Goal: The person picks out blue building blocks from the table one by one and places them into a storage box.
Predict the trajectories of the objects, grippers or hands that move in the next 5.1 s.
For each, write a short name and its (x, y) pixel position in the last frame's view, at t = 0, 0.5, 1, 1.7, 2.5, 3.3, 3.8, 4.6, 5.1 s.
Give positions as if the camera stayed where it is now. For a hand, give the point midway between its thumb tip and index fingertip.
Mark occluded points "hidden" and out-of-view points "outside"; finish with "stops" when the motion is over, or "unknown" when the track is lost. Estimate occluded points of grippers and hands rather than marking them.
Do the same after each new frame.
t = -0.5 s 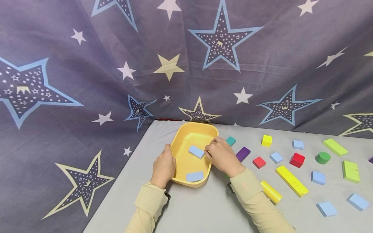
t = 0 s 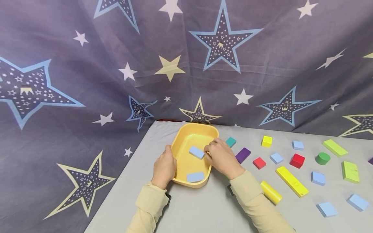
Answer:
right hand: (201, 152) (202, 155) (208, 152) (221, 149) (236, 148) (249, 148) (252, 148) (255, 150) (256, 152)

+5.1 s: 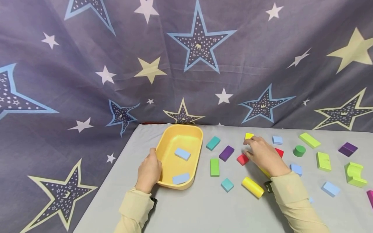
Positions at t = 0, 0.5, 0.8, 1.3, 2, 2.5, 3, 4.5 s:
small light blue square block: (255, 153) (255, 153) (255, 153) (250, 152) (251, 152) (250, 152) (250, 149) (240, 152)

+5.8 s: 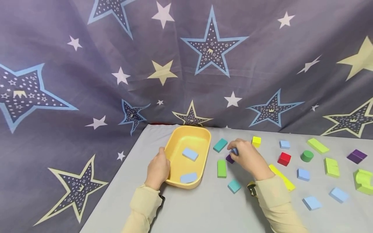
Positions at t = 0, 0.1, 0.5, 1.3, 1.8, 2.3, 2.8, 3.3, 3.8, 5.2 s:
small light blue square block: (235, 151) (234, 151) (229, 152) (220, 156) (217, 159) (214, 164) (208, 170) (209, 170) (212, 165) (201, 163)
right hand: (224, 151) (223, 150) (217, 151) (210, 155) (206, 159) (204, 164) (204, 168) (202, 170) (206, 167) (195, 162)

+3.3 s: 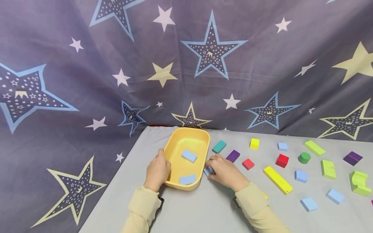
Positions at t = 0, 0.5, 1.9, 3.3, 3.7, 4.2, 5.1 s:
small light blue square block: (209, 171) (211, 167) (201, 164) (193, 170) (193, 172) (197, 175) (197, 175)
right hand: (202, 172) (206, 168) (194, 164) (188, 170) (187, 172) (188, 168) (206, 161)

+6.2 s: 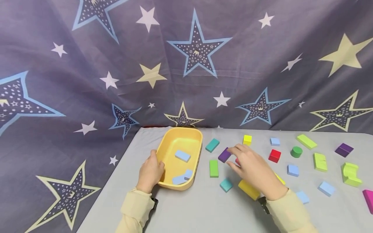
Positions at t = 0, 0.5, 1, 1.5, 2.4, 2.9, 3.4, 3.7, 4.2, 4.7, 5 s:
right hand: (223, 157) (231, 155) (238, 150) (242, 147) (254, 143) (263, 143) (271, 139) (271, 138) (273, 138) (272, 142) (271, 144)

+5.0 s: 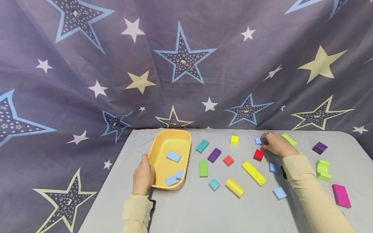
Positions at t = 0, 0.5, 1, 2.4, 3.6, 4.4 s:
small light blue square block: (259, 141) (259, 141) (259, 140) (263, 141) (258, 135) (250, 131)
right hand: (256, 143) (256, 142) (256, 141) (260, 141) (255, 136) (247, 134)

